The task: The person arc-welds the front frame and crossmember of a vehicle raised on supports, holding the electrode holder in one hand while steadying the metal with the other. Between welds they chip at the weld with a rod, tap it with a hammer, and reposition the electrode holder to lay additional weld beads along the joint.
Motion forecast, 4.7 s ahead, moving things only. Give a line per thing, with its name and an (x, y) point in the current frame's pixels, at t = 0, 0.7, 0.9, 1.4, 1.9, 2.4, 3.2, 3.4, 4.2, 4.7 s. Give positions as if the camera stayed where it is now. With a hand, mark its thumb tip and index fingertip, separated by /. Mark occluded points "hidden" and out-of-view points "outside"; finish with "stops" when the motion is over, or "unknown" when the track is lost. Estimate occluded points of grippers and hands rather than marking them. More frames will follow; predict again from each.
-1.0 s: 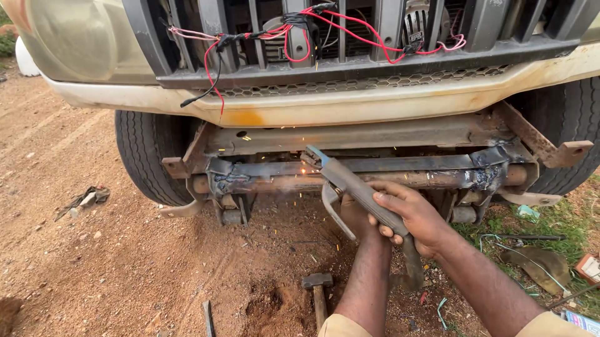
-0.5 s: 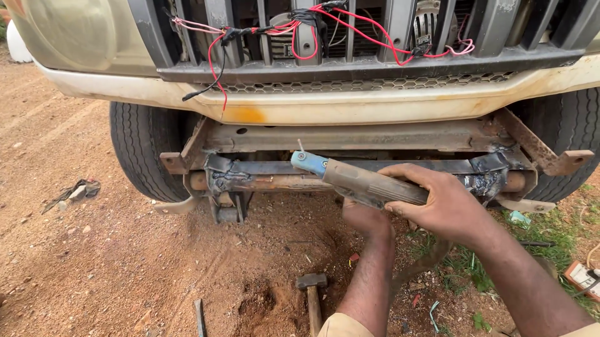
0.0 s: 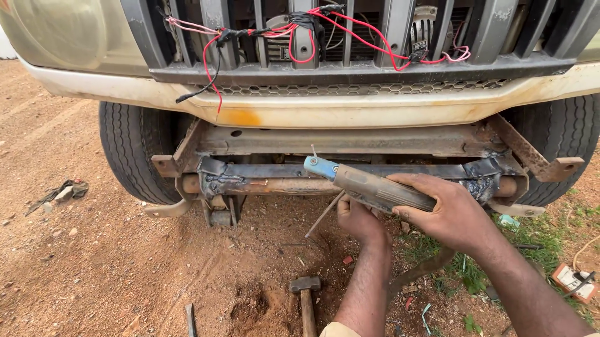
blue-tipped electrode holder: (370, 186) (394, 278) (387, 268) (368, 252) (361, 265) (389, 239) (344, 191) (345, 189) (320, 201) (318, 206)
thin metal rod: (324, 215) (278, 278) (278, 278) (284, 268) (280, 251) (275, 225) hidden hidden (312, 181) (317, 181)
left hand: (357, 191)/(359, 187) (253, 282)/(256, 283) (249, 281)/(251, 283) (278, 285)/(274, 292) (266, 294)/(265, 298) (292, 250)/(293, 241) (350, 206)/(350, 197) (358, 203)/(359, 192) (347, 189)/(364, 180) (351, 186)/(364, 180)
right hand: (393, 214)/(390, 175) (426, 293)/(408, 270) (410, 280)/(404, 268) (385, 262)/(382, 254) (380, 271)/(375, 264) (416, 261)/(413, 236) (376, 206)/(369, 177) (373, 205)/(369, 173) (349, 218)/(343, 186) (347, 223)/(341, 190)

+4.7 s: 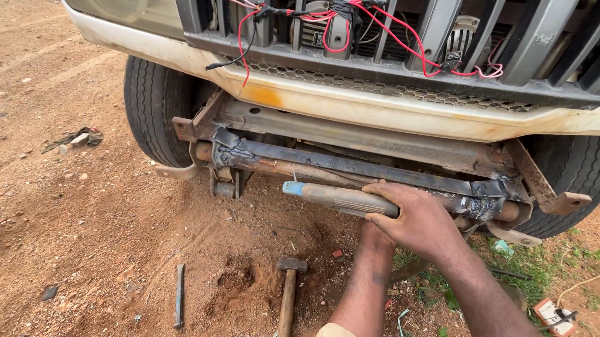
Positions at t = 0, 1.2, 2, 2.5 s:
left hand: (371, 186)/(385, 183) (361, 190)/(373, 182) stops

